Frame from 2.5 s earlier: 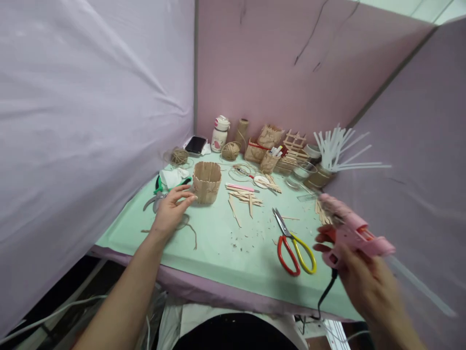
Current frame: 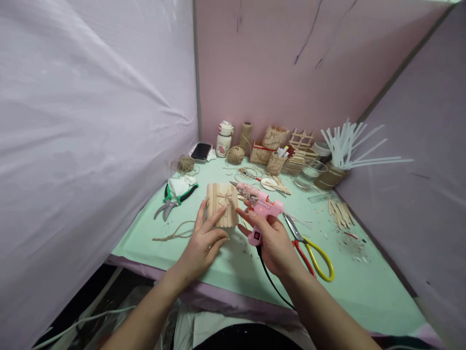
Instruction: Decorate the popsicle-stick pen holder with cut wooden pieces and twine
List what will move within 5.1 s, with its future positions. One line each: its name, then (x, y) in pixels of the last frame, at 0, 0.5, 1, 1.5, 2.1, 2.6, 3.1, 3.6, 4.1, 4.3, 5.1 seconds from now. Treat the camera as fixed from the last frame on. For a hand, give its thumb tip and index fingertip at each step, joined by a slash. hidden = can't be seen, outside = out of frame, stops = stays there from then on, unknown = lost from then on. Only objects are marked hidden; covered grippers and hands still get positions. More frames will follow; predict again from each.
pink hot glue gun: (260, 206) (254, 209) (243, 207) (243, 206) (243, 206) (245, 213) (321, 217) (363, 271) (341, 270) stops
tiny cut wooden piece: hidden hidden hidden hidden hidden hidden hidden hidden hidden (228, 234) (237, 215)
right hand: (249, 209)/(244, 204) (251, 218)/(249, 220) (247, 215)/(258, 230) (248, 215)/(252, 224) (248, 215)/(250, 218) (249, 219)/(246, 209) (316, 226)/(312, 229) (360, 275)/(380, 284) (234, 233)/(235, 229) (233, 231)/(234, 230) (238, 215)/(239, 216)

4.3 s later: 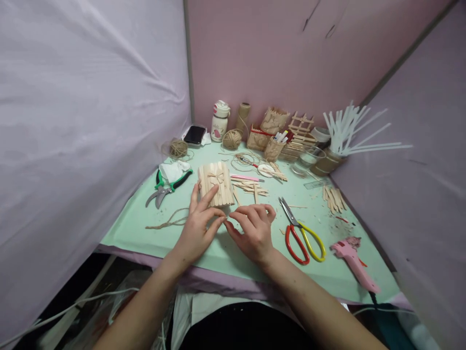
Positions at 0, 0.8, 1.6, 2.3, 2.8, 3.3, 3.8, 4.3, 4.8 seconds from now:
popsicle-stick pen holder: (216, 185) (217, 186) (219, 186) (220, 186) (221, 186) (221, 187) (221, 187) (222, 191) (234, 186)
tiny cut wooden piece: (225, 222) (235, 202) (231, 177) (232, 179) (231, 180) (230, 180) (231, 181) (229, 183) hidden
left hand: (221, 216)/(224, 219) (223, 218)/(227, 220) (229, 217)/(233, 219) (231, 217)/(233, 219) (231, 219)/(234, 221) (230, 219)/(233, 221) (229, 221)/(233, 223) (216, 218)/(215, 206) (238, 195)/(216, 161)
right hand: (230, 218)/(231, 217) (236, 202)/(238, 203) (232, 175)/(232, 177) (239, 178)/(235, 176) (242, 185)/(232, 181) (240, 185)/(232, 183) (246, 178)/(248, 166) (230, 196)/(234, 182) (244, 191)/(255, 167)

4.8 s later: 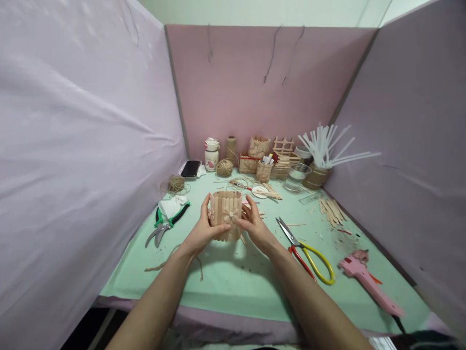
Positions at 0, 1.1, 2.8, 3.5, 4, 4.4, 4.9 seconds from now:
popsicle-stick pen holder: (226, 215) (229, 221) (215, 210) (212, 214) stops
short piece of twine: (198, 262) (198, 262) (198, 262) (198, 262) (191, 258) (201, 251) (220, 245)
looped piece of twine: (173, 253) (173, 253) (173, 253) (173, 253) (181, 255) (185, 251) (181, 236)
left hand: (230, 223)/(209, 192) (235, 233)/(212, 199) (226, 229)/(196, 193) (169, 256)/(170, 254) (173, 263)/(175, 261) (175, 260)/(178, 263) (178, 232)/(180, 226)
right hand: (236, 219)/(246, 192) (235, 221)/(248, 194) (250, 212)/(254, 198) (224, 243)/(224, 241) (202, 257)/(202, 262) (219, 246)/(220, 252) (234, 242)/(235, 247)

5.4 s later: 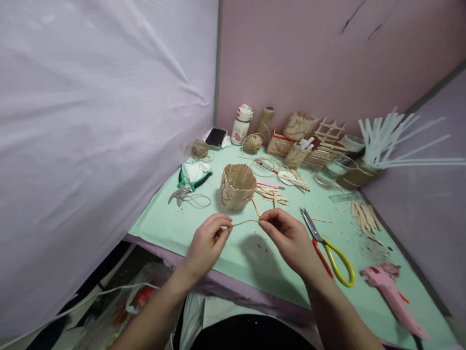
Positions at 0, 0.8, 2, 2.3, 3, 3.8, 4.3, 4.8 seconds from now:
short piece of twine: (246, 221) (246, 223) (239, 214) (240, 213) (240, 212) (253, 232) (254, 228) (249, 223)
left hand: (227, 227)/(233, 229) (227, 226)/(234, 220) (229, 209)/(232, 202) (232, 209)/(233, 209) (235, 210)/(236, 211) (256, 231)/(252, 228) (258, 231)/(254, 228) (252, 223)/(247, 224)
right hand: (260, 220)/(260, 223) (256, 212)/(257, 206) (248, 207)/(251, 201) (249, 208)/(251, 205) (244, 211)/(246, 203) (255, 224)/(260, 212) (254, 225)/(260, 212) (253, 218)/(252, 219)

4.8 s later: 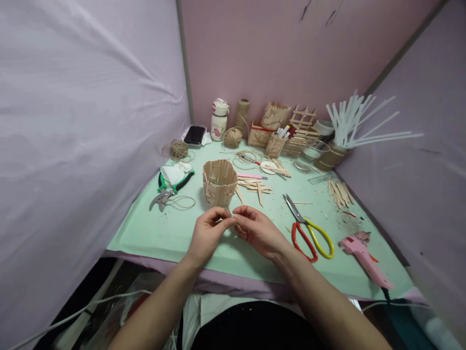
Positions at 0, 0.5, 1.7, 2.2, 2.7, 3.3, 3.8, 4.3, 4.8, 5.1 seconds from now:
short piece of twine: (234, 218) (232, 217) (234, 215) (229, 216) (238, 219) (248, 218) (250, 217) (248, 222) (247, 223) (248, 220)
left hand: (235, 218)/(230, 220) (222, 209)/(217, 212) (230, 220)/(226, 213) (237, 221)/(235, 218) (240, 223)/(240, 228) (247, 226)/(248, 234) (250, 234)/(251, 241) (250, 235)/(250, 239) (246, 225)/(248, 238) (251, 226)/(247, 232)
right hand: (234, 214)/(235, 214) (235, 224)/(234, 207) (241, 214)/(241, 218) (239, 218)/(239, 222) (238, 224)/(237, 212) (247, 217)/(243, 221) (248, 224)/(245, 232) (245, 221)/(249, 231) (248, 219)/(245, 225) (246, 221)/(244, 224)

